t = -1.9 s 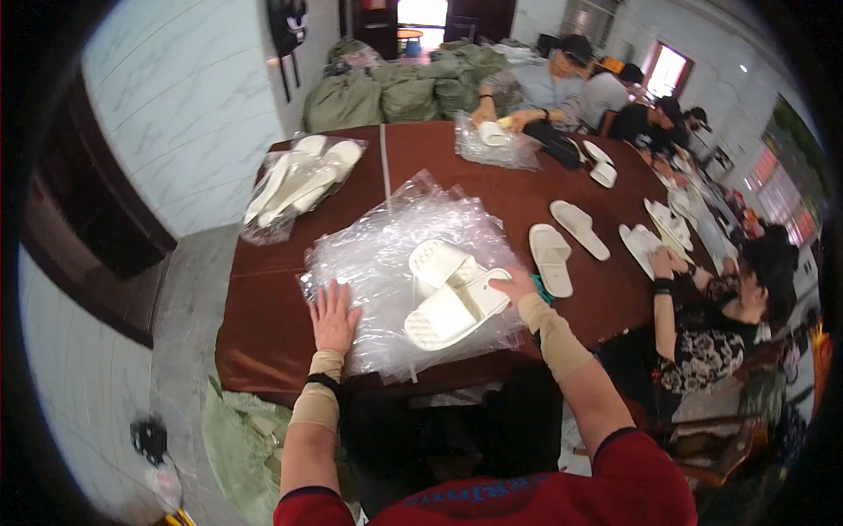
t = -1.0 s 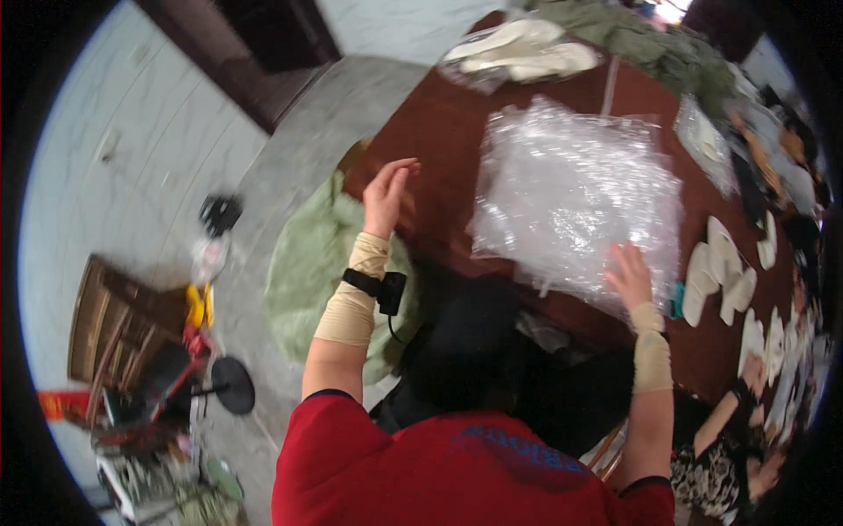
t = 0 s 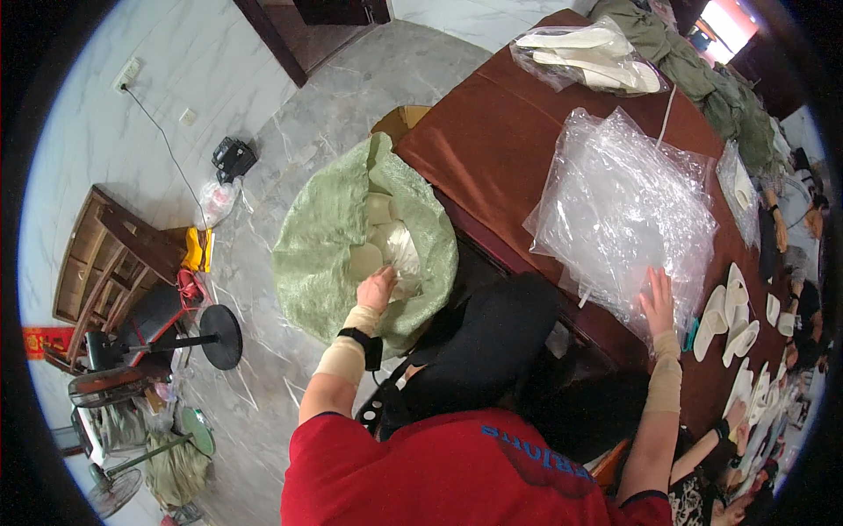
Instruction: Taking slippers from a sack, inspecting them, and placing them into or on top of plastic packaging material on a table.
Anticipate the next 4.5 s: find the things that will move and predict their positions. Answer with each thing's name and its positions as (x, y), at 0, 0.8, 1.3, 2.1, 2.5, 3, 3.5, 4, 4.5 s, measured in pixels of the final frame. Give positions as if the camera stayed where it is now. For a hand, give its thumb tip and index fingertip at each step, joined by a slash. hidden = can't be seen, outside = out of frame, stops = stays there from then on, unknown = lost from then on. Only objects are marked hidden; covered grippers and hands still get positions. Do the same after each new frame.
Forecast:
pair of white slippers: (387, 259) (449, 238) (674, 215) (638, 217) (629, 225) (629, 225) (629, 225) (627, 230) (621, 226)
clear plastic bag: (391, 256) (442, 235) (659, 220) (635, 224) (617, 226) (616, 230) (616, 234) stops
left hand: (396, 286)/(394, 275) (382, 182)/(405, 175) (581, 229)/(584, 222) (602, 183)/(611, 165) (565, 203)/(577, 179) (577, 210)/(585, 186) stops
right hand: (643, 298)/(652, 269) (637, 290)/(649, 265) (623, 286)/(636, 262) (618, 291)/(630, 266) (652, 295)/(658, 281) (662, 256)/(661, 254) (663, 278)/(665, 275) (653, 271)/(655, 265) (650, 233)/(650, 230)

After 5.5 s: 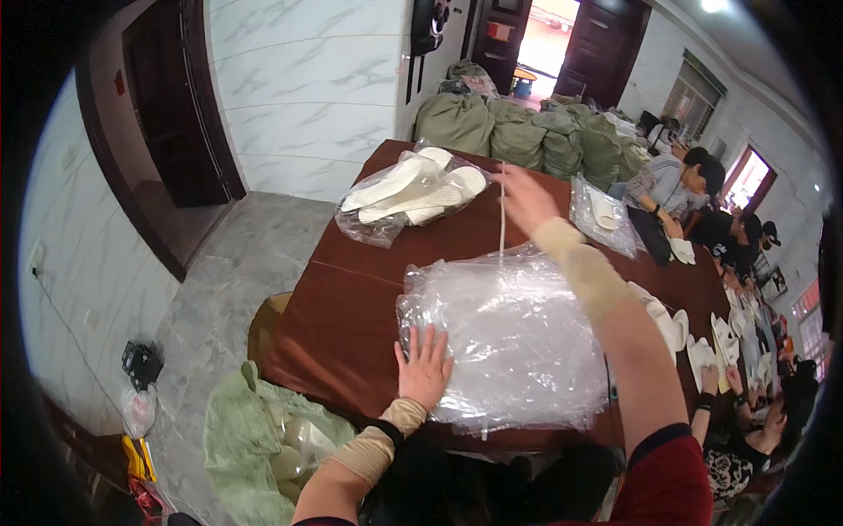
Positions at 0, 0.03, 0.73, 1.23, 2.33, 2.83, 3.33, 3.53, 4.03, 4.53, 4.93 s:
pair of white slippers: (406, 188) (406, 188) (483, 239) (610, 224) (546, 346) (588, 289) (547, 335) (552, 334) (508, 341) (663, 312) (657, 321)
clear plastic bag: (402, 196) (402, 196) (513, 213) (610, 192) (551, 348) (581, 293) (509, 335) (493, 340) (471, 335) (490, 334) (490, 334)
right hand: (508, 200)/(497, 177) (488, 200)/(475, 176) (562, 157)/(565, 157) (679, 128)/(671, 129) (584, 323)/(589, 322) (633, 281)/(631, 275) (573, 327)/(583, 317) (594, 324)/(603, 317) (564, 334)/(570, 315) (679, 306)/(688, 315) (512, 400)/(512, 369)

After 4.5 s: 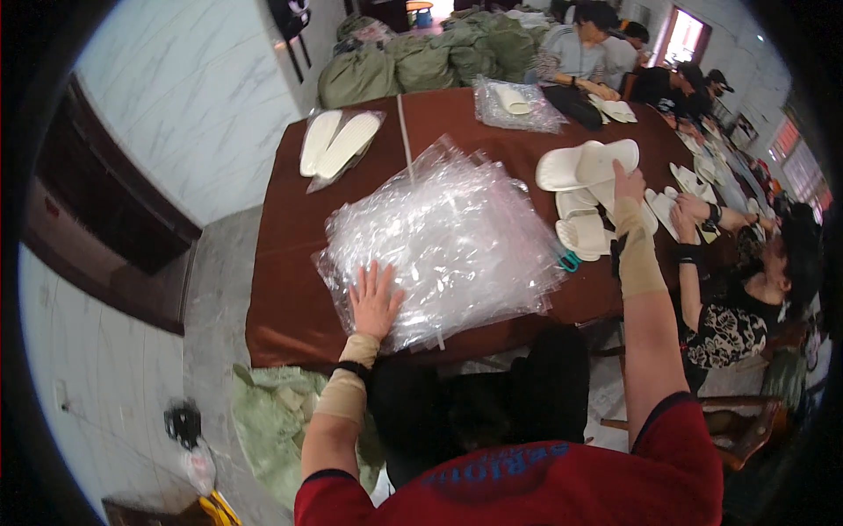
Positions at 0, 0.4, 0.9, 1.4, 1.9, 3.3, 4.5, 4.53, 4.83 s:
pair of white slippers: (593, 174) (577, 183) (577, 183) (577, 183) (577, 183) (577, 183) hidden hidden hidden
pair of white slippers: hidden hidden (331, 425) (318, 425) (305, 427) (410, 300) (416, 265) stops
clear plastic bag: hidden hidden (328, 421) (318, 416) (296, 426) (404, 298) (429, 274) (427, 273) (434, 272)
left hand: (398, 295)/(386, 269) (363, 298)/(353, 277) (314, 422)/(308, 421) (341, 407)/(332, 401) (271, 431)/(278, 430) (365, 272)/(356, 259) (382, 283)/(360, 261) (381, 284)/(359, 262) (387, 279)/(365, 256)
right hand: (603, 162)/(620, 169) (461, 307)/(450, 278) (466, 300)/(457, 271) (463, 306)/(453, 275) (473, 302)/(463, 271) (453, 307)/(451, 276) (475, 228)/(472, 230) (473, 232)/(471, 233) (472, 254)/(471, 238)

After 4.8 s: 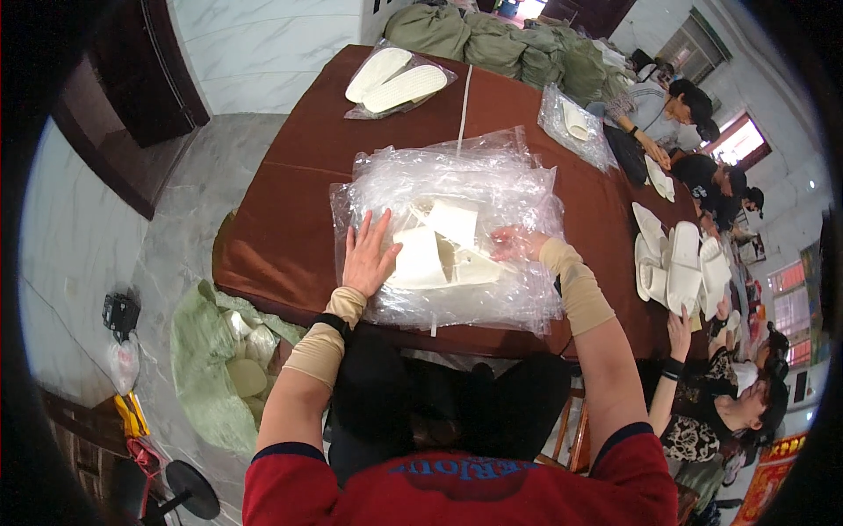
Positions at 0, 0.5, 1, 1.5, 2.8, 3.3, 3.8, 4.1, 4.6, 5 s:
pair of white slippers: (445, 246) (455, 247) (468, 248) (492, 255) (612, 272) stops
clear plastic bag: (448, 256) (456, 250) (463, 250) (466, 246) (443, 233) (443, 233) (443, 233) (443, 233) (443, 233) hidden
pair of white slippers: hidden hidden hidden hidden hidden (243, 361) (260, 363) (232, 389) (318, 468) (473, 250)
clear plastic bag: hidden hidden hidden hidden hidden (237, 351) (247, 351) (223, 396) (279, 421) (446, 249)
left hand: (401, 246)/(388, 212) (405, 248)/(387, 213) (403, 251)/(383, 216) (413, 255)/(393, 216) (399, 250)/(396, 217) (256, 350)/(253, 346) (260, 368)/(257, 361) (196, 416)/(194, 410) (125, 335)/(129, 314) (370, 193)/(355, 162)
right hand: (495, 257)/(496, 239) (497, 252)/(495, 239) (514, 258)/(511, 239) (530, 270)/(524, 244) (485, 270)/(491, 237) (498, 261)/(498, 232) unknown

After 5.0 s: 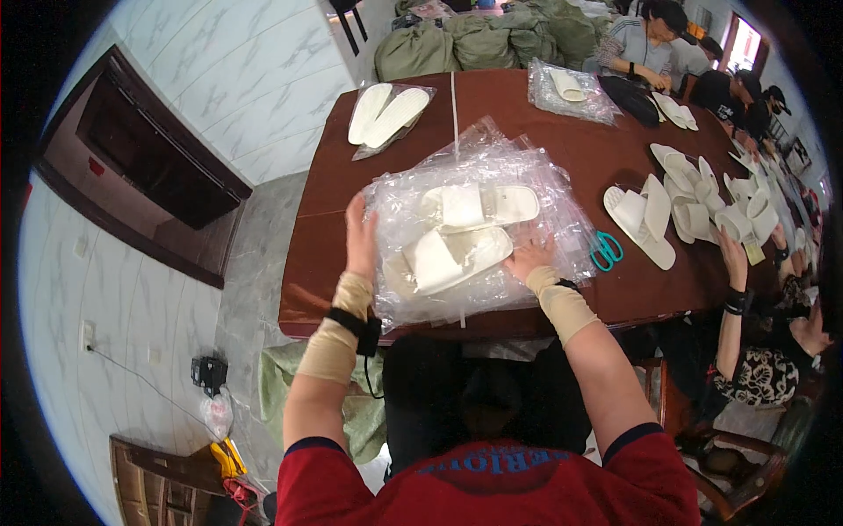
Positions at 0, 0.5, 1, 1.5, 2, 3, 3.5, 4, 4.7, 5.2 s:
pair of white slippers: (465, 234) (465, 234) (473, 248) (491, 241) (471, 249) (608, 182) (625, 159) stops
clear plastic bag: (458, 243) (482, 248) (481, 257) (488, 250) (485, 245) (478, 236) (470, 248) stops
white slipper: hidden hidden hidden hidden hidden hidden hidden (684, 182) (706, 172) (482, 182)
white slipper: hidden hidden hidden hidden hidden hidden hidden (693, 217) (717, 192) (515, 230)
left hand: (383, 214)/(365, 193) (408, 254)/(395, 232) (414, 254)/(403, 232) (417, 255)/(407, 231) unknown
right hand: (506, 257)/(510, 233) (553, 231)/(552, 220) (521, 245)/(533, 244) (544, 222)/(556, 216) (517, 231)/(525, 210) (636, 199)/(640, 200) (500, 300)/(490, 267) (640, 202)/(633, 196) (716, 183)/(718, 187) (539, 224)/(538, 220)

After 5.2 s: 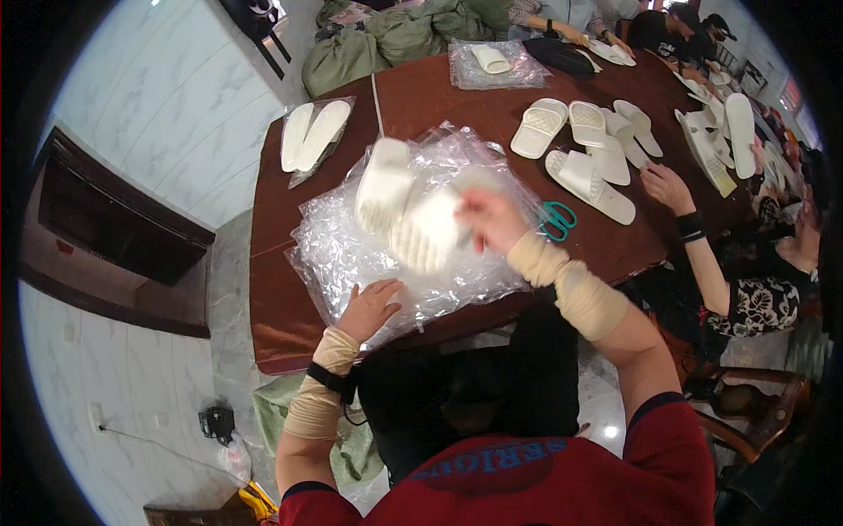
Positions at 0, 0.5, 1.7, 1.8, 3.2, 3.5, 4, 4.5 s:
white slipper: (383, 187) (360, 208) (364, 218) (364, 218) (359, 221) (372, 218) (382, 229) (487, 79)
white slipper: (439, 224) (432, 271) (432, 271) (432, 271) (420, 225) (414, 168) (399, 207) (502, 75)
teal-handled scissors: (555, 220) (550, 224) (425, 215) (423, 215) hidden (546, 221) stops
left hand: (395, 310)/(395, 285) (390, 245)/(390, 242) (398, 239)/(401, 239) (399, 238)/(402, 239) (372, 256)/(342, 235) (392, 256)/(346, 227) (394, 263)/(346, 232) (372, 257)/(335, 232)
right hand: (461, 211)/(462, 207) (557, 222)/(555, 204) (441, 230)/(414, 206) (438, 229)/(413, 205) (428, 239)/(437, 229) (444, 176)/(439, 172) (410, 198)/(404, 202) (528, 114)/(521, 100)

